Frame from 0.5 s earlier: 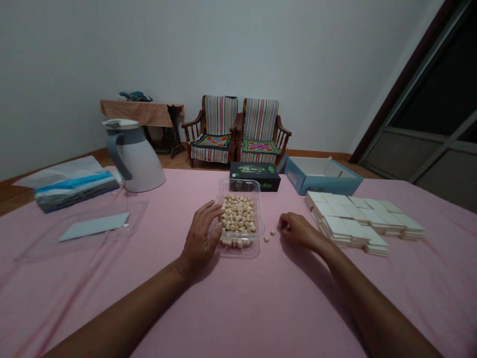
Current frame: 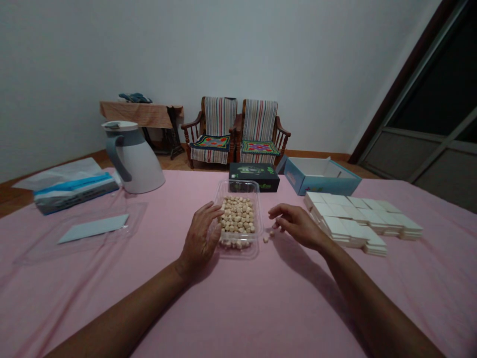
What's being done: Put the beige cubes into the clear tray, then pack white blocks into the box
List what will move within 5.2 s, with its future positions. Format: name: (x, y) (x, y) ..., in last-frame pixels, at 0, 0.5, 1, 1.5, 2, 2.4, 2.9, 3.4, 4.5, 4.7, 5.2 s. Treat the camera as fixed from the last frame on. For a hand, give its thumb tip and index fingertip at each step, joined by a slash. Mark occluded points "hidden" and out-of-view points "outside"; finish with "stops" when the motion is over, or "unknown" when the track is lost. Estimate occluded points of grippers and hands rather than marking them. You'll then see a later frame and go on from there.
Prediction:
clear plastic tray: (238, 221) (238, 221) (238, 221) (238, 221) (238, 221) (234, 219) (233, 239) stops
clear lid with colorful label: (91, 230) (91, 230) (91, 230) (91, 230) (91, 230) (91, 230) (91, 230) (87, 231) (151, 172) (170, 169) (234, 193)
small beige piece: (265, 240) (265, 240) (265, 240) (281, 234) hidden hidden hidden hidden hidden hidden hidden
left hand: (218, 227)/(224, 215) (218, 227)/(224, 215) (219, 227)/(224, 215) (219, 227)/(225, 218) (218, 227)/(224, 219) (247, 258)/(250, 236) (193, 217)/(196, 209) (140, 229)/(127, 227) (52, 174)/(91, 174) (73, 167)/(107, 171) (175, 193)/(187, 196)
right hand: (276, 218)/(270, 213) (284, 235)/(278, 237) (276, 231)/(269, 229) (284, 236)/(280, 238) (270, 226)/(266, 222) (270, 225)/(266, 221) (270, 224)/(270, 226) (269, 224)/(269, 226) (285, 213)/(276, 203) (286, 226)/(271, 209) (272, 196)/(274, 183)

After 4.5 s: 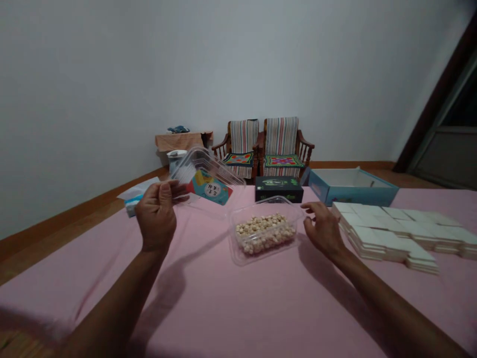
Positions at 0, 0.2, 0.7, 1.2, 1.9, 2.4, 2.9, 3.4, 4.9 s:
clear lid with colorful label: (209, 182) (218, 180) (262, 197) (261, 212) (261, 217) stops
left hand: (167, 183)/(178, 184) (172, 180)/(183, 182) (218, 198)/(226, 201) (230, 208)/(226, 205) (231, 207)/(228, 206) (234, 207)/(232, 212) (233, 210)/(231, 215) (233, 210)/(230, 214) (234, 228)/(227, 249)
right hand: (310, 218)/(301, 209) (311, 230)/(296, 215) (295, 201)/(296, 190) (285, 202)/(290, 212) (289, 205)/(293, 209) (287, 207)/(291, 216) (284, 204)/(285, 215) (284, 200)/(288, 211) (295, 220)/(303, 235)

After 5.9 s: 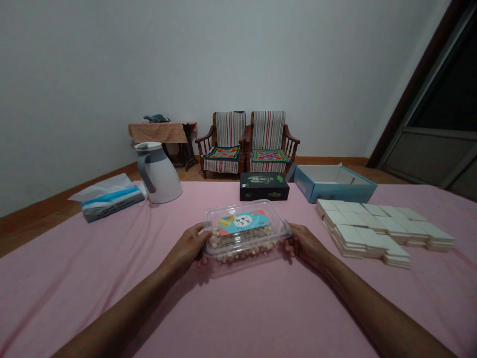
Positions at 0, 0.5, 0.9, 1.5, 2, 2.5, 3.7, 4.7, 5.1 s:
clear plastic tray: (245, 241) (206, 215) (212, 191) (217, 193) stops
clear lid with colorful label: (244, 221) (203, 197) (209, 178) (218, 180) stops
light blue cardboard box: (334, 185) (334, 185) (334, 185) (334, 185) (334, 185) (334, 185) (334, 185) (338, 149) (315, 161)
left hand: (216, 232)/(219, 231) (172, 213)/(168, 218) (209, 189)/(212, 191) (254, 228)/(250, 223) (268, 244)/(269, 242) (269, 242)/(268, 240) (317, 187)/(311, 181) (320, 167)/(314, 167) (292, 207)/(282, 206)
right hand: (283, 224)/(282, 238) (279, 229)/(280, 239) (279, 229)/(280, 239) (280, 229)/(280, 239) (274, 233)/(277, 244) (274, 239)/(278, 246) (336, 262)/(336, 264) stops

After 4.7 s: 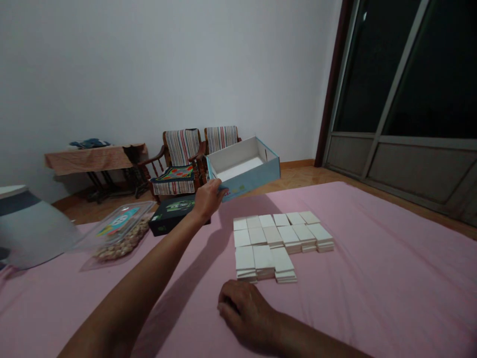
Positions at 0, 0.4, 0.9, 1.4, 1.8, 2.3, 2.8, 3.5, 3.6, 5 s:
light blue cardboard box: (243, 169) (175, 200) (165, 287) (164, 270) (171, 280) (178, 278) (185, 273) (176, 278) stops
left hand: (225, 191)/(221, 191) (125, 271)/(119, 270) outside (96, 256)/(111, 260) (146, 231)/(147, 234) (144, 231)/(146, 230) (147, 232)/(148, 230) (131, 274)/(134, 255) (130, 280)/(135, 256) (125, 269)/(138, 263)
right hand: (224, 308)/(223, 312) (225, 309)/(223, 316) (228, 315)/(218, 320) (224, 336)/(222, 335) (227, 349)/(241, 352) (231, 332)/(240, 340) (250, 342)/(259, 347) (270, 276)/(279, 285) (281, 262)/(284, 266) unknown

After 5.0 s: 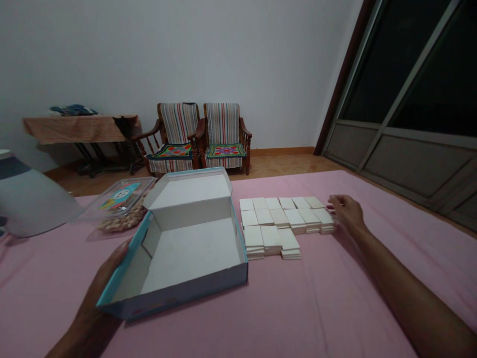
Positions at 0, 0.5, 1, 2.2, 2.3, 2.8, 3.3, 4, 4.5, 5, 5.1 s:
short stack of white blocks: (289, 244) (289, 244) (289, 244) (289, 244) (289, 244) (289, 243) (289, 244) (298, 242) (303, 240) stops
stack of white blocks: (253, 241) (253, 241) (253, 241) (253, 241) (253, 241) (253, 241) (253, 241) (253, 241) (253, 241) (254, 247) (253, 251)

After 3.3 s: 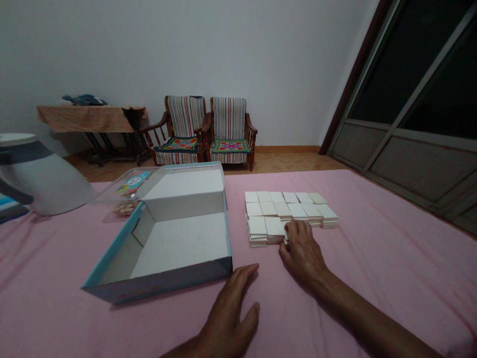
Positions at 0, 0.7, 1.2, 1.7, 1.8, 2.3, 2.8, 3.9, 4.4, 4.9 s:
short stack of white blocks: (291, 235) (299, 234) (304, 233) stops
stack of white blocks: (275, 230) (275, 230) (275, 230) (275, 235) (275, 239) (274, 238) (274, 240) (173, 235) (164, 236) (163, 234)
stack of white blocks: (257, 231) (257, 231) (257, 231) (257, 235) (257, 240) (257, 240) (257, 240) hidden hidden hidden
left hand: (251, 305)/(256, 268) (250, 308)/(256, 270) (266, 264)/(243, 232) (268, 258)/(249, 229) (267, 263)/(248, 232) (244, 316)/(236, 269) (133, 202)/(139, 196) unknown
right hand: (286, 241)/(285, 234) (300, 242)/(299, 230) (276, 248)/(277, 222) unknown

